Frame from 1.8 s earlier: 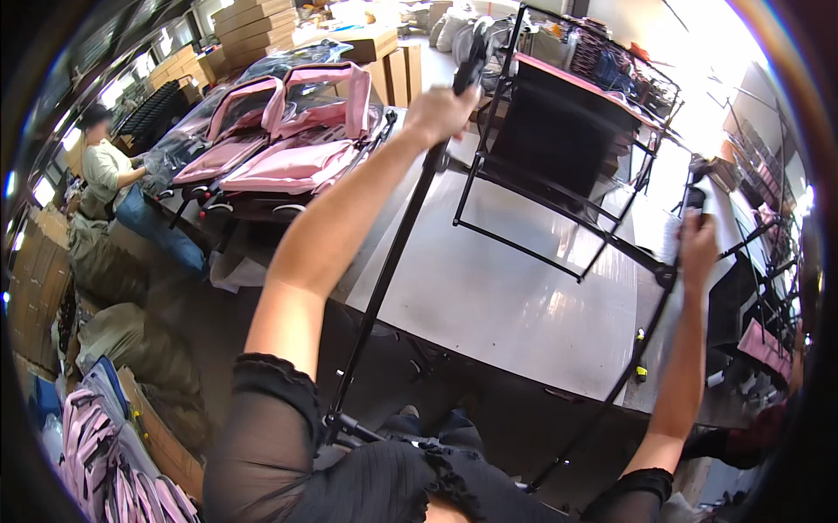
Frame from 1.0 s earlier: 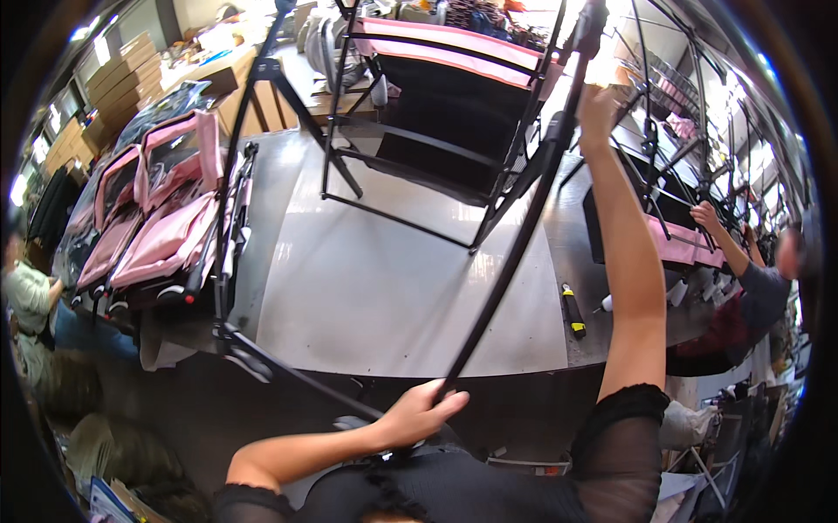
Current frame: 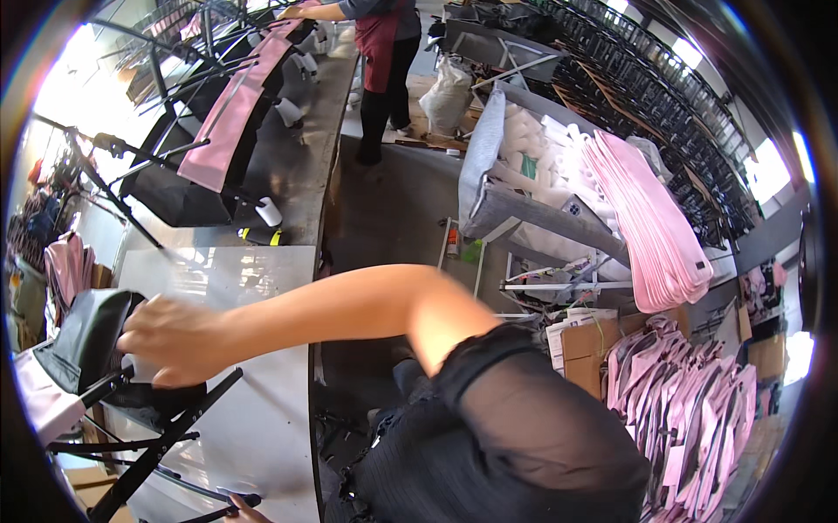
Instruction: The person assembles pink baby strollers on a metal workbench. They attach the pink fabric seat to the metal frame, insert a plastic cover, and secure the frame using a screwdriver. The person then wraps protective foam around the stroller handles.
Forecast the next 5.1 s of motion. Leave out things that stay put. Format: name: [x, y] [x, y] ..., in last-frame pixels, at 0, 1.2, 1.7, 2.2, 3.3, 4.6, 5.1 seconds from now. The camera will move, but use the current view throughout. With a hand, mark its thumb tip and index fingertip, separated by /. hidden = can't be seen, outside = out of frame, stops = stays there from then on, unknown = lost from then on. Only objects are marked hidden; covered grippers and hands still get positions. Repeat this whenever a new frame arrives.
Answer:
black stroller frame with basket: [105, 386] [127, 402] stops
white foam sleeve: hidden [522, 149] [513, 116] [314, 245] [250, 396] [195, 424] [195, 424]
white foam sleeve: hidden hidden [522, 120] [294, 340] [276, 417] [256, 430] [246, 376]
left hand: [230, 492]/[233, 501] [349, 329]/[344, 327] [380, 290]/[374, 283] [278, 309]/[261, 303] [275, 401]/[267, 411] [233, 432]/[236, 446] [233, 406]/[228, 419]
right hand: [163, 372]/[144, 338] [531, 157]/[527, 141] [518, 132]/[519, 112] [316, 266]/[312, 283] [262, 400]/[259, 391] [238, 406]/[243, 409] [254, 388]/[244, 386]

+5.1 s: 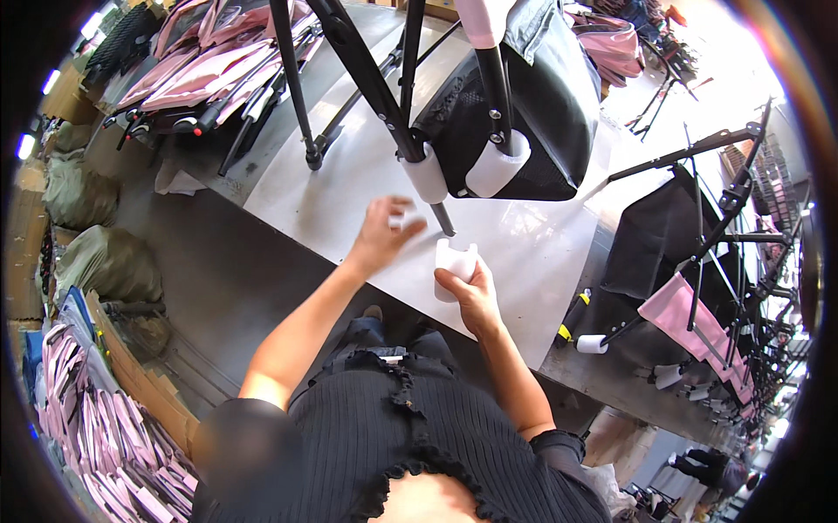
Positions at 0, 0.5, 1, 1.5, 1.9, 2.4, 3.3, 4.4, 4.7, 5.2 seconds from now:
black stroller frame with basket: [465, 92] [391, 113] [223, 225] [209, 256] [370, 164] [559, 164] [466, 183] [519, 147] stops
white foam sleeve: [424, 174] hidden hidden hidden hidden [537, 135] hidden hidden hidden hidden
white foam sleeve: [453, 268] [509, 280] [482, 211] [420, 215] [447, 223] [483, 236] hidden hidden hidden hidden
left hand: [427, 230]/[415, 211] [323, 236]/[315, 223] [200, 401]/[192, 396] [202, 412]/[193, 410] [262, 321]/[246, 302] [343, 132]/[337, 151] [487, 236]/[475, 239] [279, 296]/[275, 297] [159, 457]/[154, 454] outside
right hand: [437, 274]/[444, 256] [494, 275]/[500, 268] [473, 222]/[471, 207] [409, 231]/[429, 206] [490, 184]/[490, 174] [460, 305]/[463, 305] [488, 296]/[486, 295] [466, 325]/[475, 323] [272, 299]/[283, 307] [122, 413]/[126, 413]

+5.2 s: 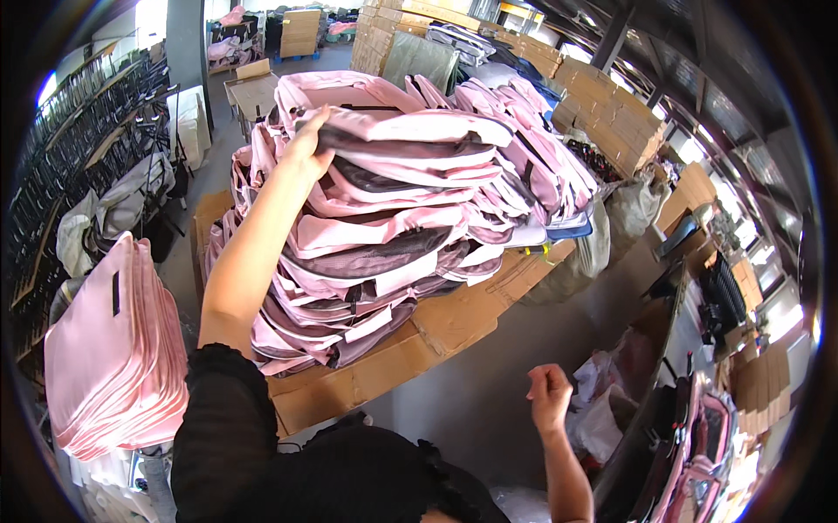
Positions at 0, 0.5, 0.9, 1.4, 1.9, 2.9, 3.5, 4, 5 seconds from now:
pink fabric seat with canopy: [393, 120] [408, 96] [563, 214] outside hidden hidden outside outside hidden
left hand: [329, 107]/[328, 116] [522, 215]/[503, 167] [518, 360]/[535, 303] outside unknown
right hand: [538, 366]/[534, 373] [539, 70]/[527, 48] [662, 173]/[659, 167] unknown

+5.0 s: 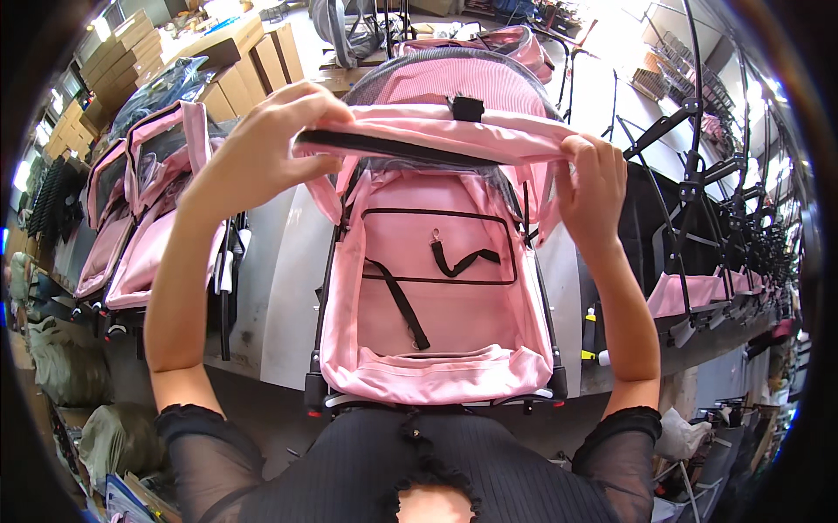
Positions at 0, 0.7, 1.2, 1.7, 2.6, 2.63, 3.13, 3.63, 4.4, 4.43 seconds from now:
pink fabric seat with canopy: [439, 248] [442, 248] [428, 236] [442, 256] [628, 448] stops
printed instruction leaflet: hidden hidden hidden hidden outside outside outside outside [423, 233] [424, 235]
flat pink seat pad: hidden hidden hidden hidden outside outside outside hidden [751, 279] [746, 274]
left hand: [333, 150]/[337, 119] [337, 149]/[328, 99] [327, 370]/[339, 363] [307, 161]/[319, 162] outside outside outside outside [390, 259]/[384, 254] [391, 257]/[387, 251]
right hand: [556, 153]/[565, 142] [605, 149]/[613, 149] [513, 84]/[509, 79] [626, 247]/[598, 261] outside outside outside unknown

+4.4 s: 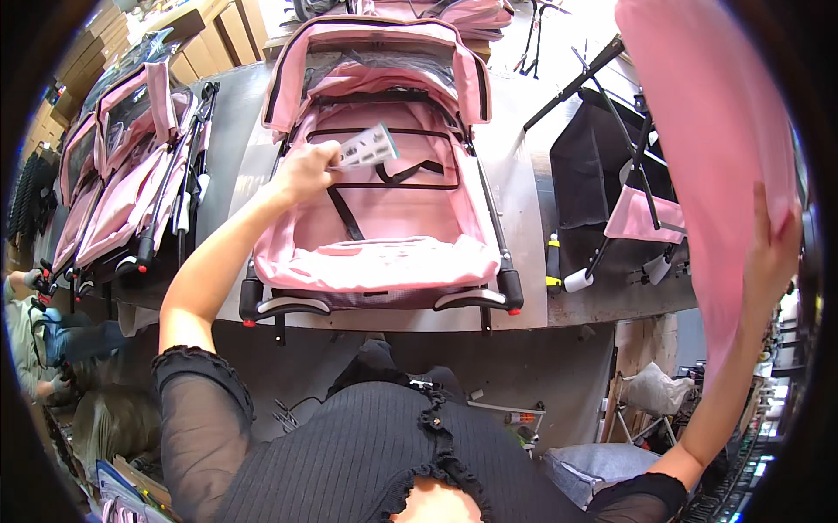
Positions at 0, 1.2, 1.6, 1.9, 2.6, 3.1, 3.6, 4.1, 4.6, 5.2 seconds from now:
black stroller frame with basket: [380, 298] [380, 298] [380, 298] [380, 298] [404, 284] [375, 296] [354, 291] [361, 277] [361, 277] [355, 263]
printed instruction leaflet: [365, 149] hidden hidden [363, 107] stops
flat pink seat pad: [714, 163] [374, 130] [397, 178] [373, 181] [356, 169] stops
black and yellow utility knife: [553, 261] [553, 261] [553, 261] [556, 250] [504, 314] [501, 307] [495, 297] [496, 369] [309, 335] [231, 281]
left hand: [334, 173]/[330, 167] [286, 196]/[280, 190] [392, 182]/[379, 149] [401, 188]/[392, 168] [501, 292]/[497, 259] [507, 305]/[483, 265] [503, 294]/[482, 266] [489, 350]/[485, 336] [246, 291]/[260, 284] [261, 303]/[283, 278]
right hand: [762, 202]/[775, 195] [460, 212]/[453, 220] [447, 210]/[459, 206] [530, 267]/[548, 253] [493, 306]/[493, 280] [490, 319]/[491, 292] [486, 306]/[488, 287] [501, 350]/[466, 362] [333, 296]/[330, 312] [262, 278]/[248, 253]

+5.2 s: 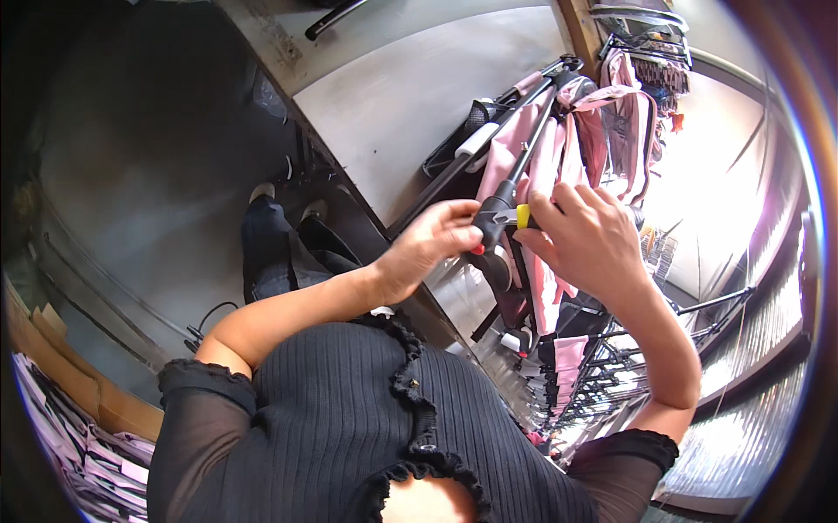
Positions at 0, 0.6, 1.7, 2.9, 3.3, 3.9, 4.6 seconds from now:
black stroller frame with basket: [498, 242] [502, 254] [403, 197] outside stops
pink fabric seat with canopy: [563, 170] [563, 170] [543, 125] hidden hidden hidden hidden
flat pink seat pad: [550, 163] [550, 163] [533, 144] outside stops
black and yellow utility knife: [530, 217] [566, 204] hidden [488, 351] [510, 352] hidden hidden
black stroller frame with basket: [570, 353] [570, 353] [570, 353] [570, 353] [587, 345] [602, 319] [576, 239]
left hand: [473, 224]/[480, 208] [486, 224]/[490, 212] [341, 154]/[317, 156] [509, 306]/[500, 302] [548, 315]/[541, 314] [533, 260]/[525, 260] [484, 187]/[469, 190]
right hand: [529, 237]/[546, 209] [517, 238]/[548, 215] [463, 289]/[452, 292] [471, 339]/[478, 347] [531, 376]/[527, 377] [547, 373]/[534, 363] [584, 322]/[574, 307]

